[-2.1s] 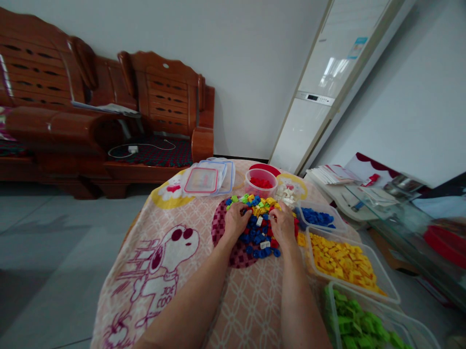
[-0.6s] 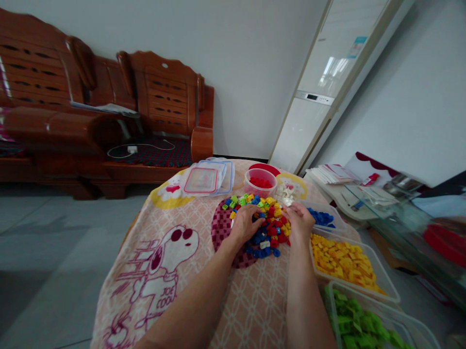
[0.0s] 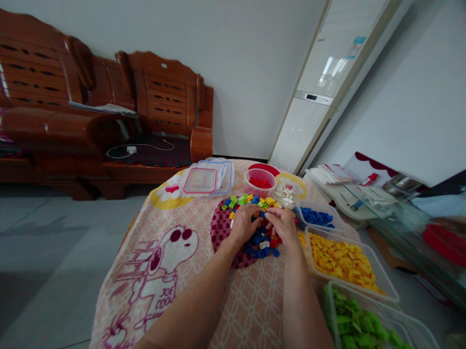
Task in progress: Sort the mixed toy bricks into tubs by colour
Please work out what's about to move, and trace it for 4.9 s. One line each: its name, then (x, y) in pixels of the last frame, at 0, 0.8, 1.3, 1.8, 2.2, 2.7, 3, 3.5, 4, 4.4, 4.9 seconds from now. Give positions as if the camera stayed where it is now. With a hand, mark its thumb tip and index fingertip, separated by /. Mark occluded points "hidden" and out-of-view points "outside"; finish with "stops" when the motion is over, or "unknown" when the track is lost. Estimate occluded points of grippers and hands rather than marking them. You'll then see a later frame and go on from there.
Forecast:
blue toy brick: (263, 214) (295, 208) (301, 209) hidden hidden hidden hidden hidden hidden hidden hidden
white toy brick: (259, 221) (259, 221) (259, 221) (260, 220) (261, 221) (269, 217) (278, 210) hidden hidden hidden hidden
long white toy brick: (264, 244) (264, 244) (264, 244) (264, 244) (264, 244) (264, 244) (264, 244) (264, 244) (266, 235) (268, 228) (262, 213)
left hand: (261, 219)/(264, 212) (255, 212)/(260, 208) (248, 210)/(252, 207) (249, 211)/(253, 210) (250, 211)/(253, 210) (250, 211)/(254, 210) (250, 212)/(254, 211) (251, 212)/(254, 211) (263, 243)/(264, 243) (267, 229)/(266, 228) (263, 215)/(262, 215)
right hand: (265, 213)/(264, 211) (297, 207)/(301, 208) (306, 208)/(310, 206) (258, 221)/(258, 221) (259, 226)/(261, 221) (271, 215)/(274, 218) (281, 209)/(282, 210) (286, 208)/(285, 207) (296, 207)/(295, 208) (296, 209)/(295, 208) (299, 206)/(298, 201)

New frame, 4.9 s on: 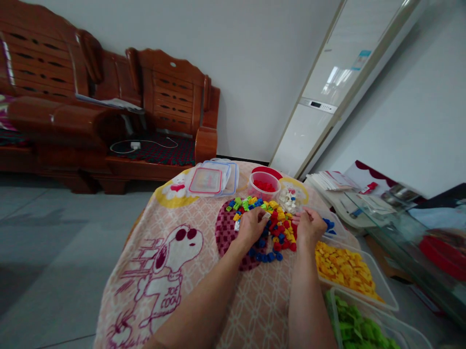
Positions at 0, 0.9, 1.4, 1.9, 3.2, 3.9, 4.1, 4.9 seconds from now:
long white toy brick: (267, 216) (269, 219) (270, 220) (271, 220) (290, 214) hidden hidden hidden
left hand: (267, 218)/(266, 218) (269, 222)/(270, 221) (269, 223)/(271, 223) (271, 222)/(272, 222) (250, 206)/(253, 203) unknown
right hand: (302, 211)/(302, 206) (295, 199)/(292, 200) (295, 198)/(292, 200) unknown

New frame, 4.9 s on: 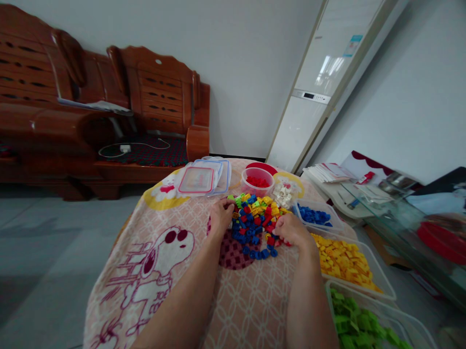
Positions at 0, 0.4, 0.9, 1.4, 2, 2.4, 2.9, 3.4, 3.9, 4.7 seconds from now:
red toy brick: hidden hidden hidden (249, 207) (249, 189) hidden hidden hidden hidden hidden
red toy brick: hidden hidden hidden hidden hidden hidden (261, 207) (250, 198) hidden hidden
left hand: (231, 206)/(235, 203) (232, 205)/(235, 203) (246, 211)/(247, 207) (249, 211)/(248, 207) (251, 190)/(251, 183) (258, 200)/(259, 191) (261, 208)/(264, 204) (250, 198)/(251, 194) (254, 189)/(248, 176) (270, 225)/(271, 219)
right hand: (274, 230)/(277, 234) (307, 206)/(313, 202) (284, 211)/(278, 209) (283, 211)/(277, 210) (283, 212)/(277, 211) (282, 212)/(277, 210) (282, 212)/(277, 210) (282, 212)/(277, 210) (283, 212)/(277, 210) (297, 208)/(290, 204)

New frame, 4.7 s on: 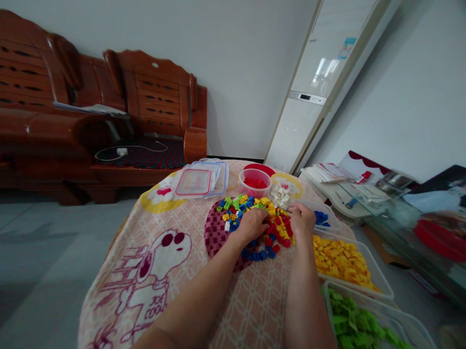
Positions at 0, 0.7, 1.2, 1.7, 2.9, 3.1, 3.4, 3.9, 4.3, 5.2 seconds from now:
red toy brick: hidden (261, 210) (252, 199) hidden hidden hidden hidden hidden hidden hidden
red toy brick: hidden hidden hidden hidden (259, 206) (253, 197) hidden hidden hidden hidden
left hand: (268, 226)/(269, 221) (262, 213)/(265, 210) (256, 201)/(257, 197) (256, 198)/(256, 187) (260, 210)/(264, 204) (255, 199)/(256, 193) (253, 191)/(249, 181) (267, 214)/(270, 212) (269, 229)/(269, 225) (263, 206)/(265, 201)
right hand: (294, 208)/(288, 205) (278, 213)/(270, 209) (279, 214)/(275, 215) stops

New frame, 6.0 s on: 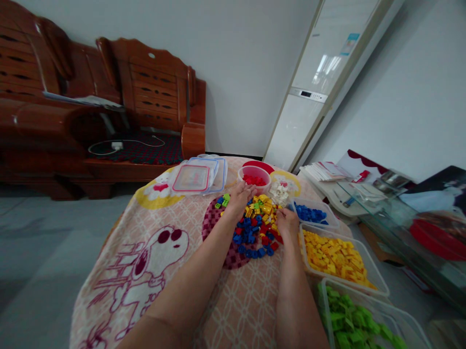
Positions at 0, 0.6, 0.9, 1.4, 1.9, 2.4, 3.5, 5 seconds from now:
red toy brick: hidden hidden hidden (264, 205) (250, 186) hidden hidden hidden
left hand: (252, 190)/(249, 177) (263, 219)/(268, 219) (260, 230)/(266, 228) (268, 210)/(268, 206) (253, 189)/(251, 185) (265, 206)/(269, 202) (263, 214)/(266, 214) (238, 214)/(240, 216)

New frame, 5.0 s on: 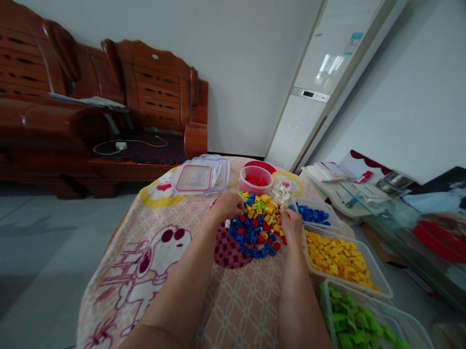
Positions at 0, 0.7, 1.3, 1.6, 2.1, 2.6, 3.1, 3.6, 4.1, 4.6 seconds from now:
red toy brick: hidden hidden (248, 192) (251, 181) hidden hidden hidden hidden hidden hidden
red toy brick: hidden hidden hidden hidden hidden hidden (256, 201) (253, 183) hidden hidden
left hand: (240, 214)/(242, 216) (242, 225)/(247, 218) (252, 195)/(252, 192) (253, 190)/(251, 179) (259, 201)/(261, 192) (255, 226)/(257, 222) (258, 207)/(259, 206) (256, 190)/(254, 181) (248, 211)/(248, 212) (226, 205)/(227, 208)

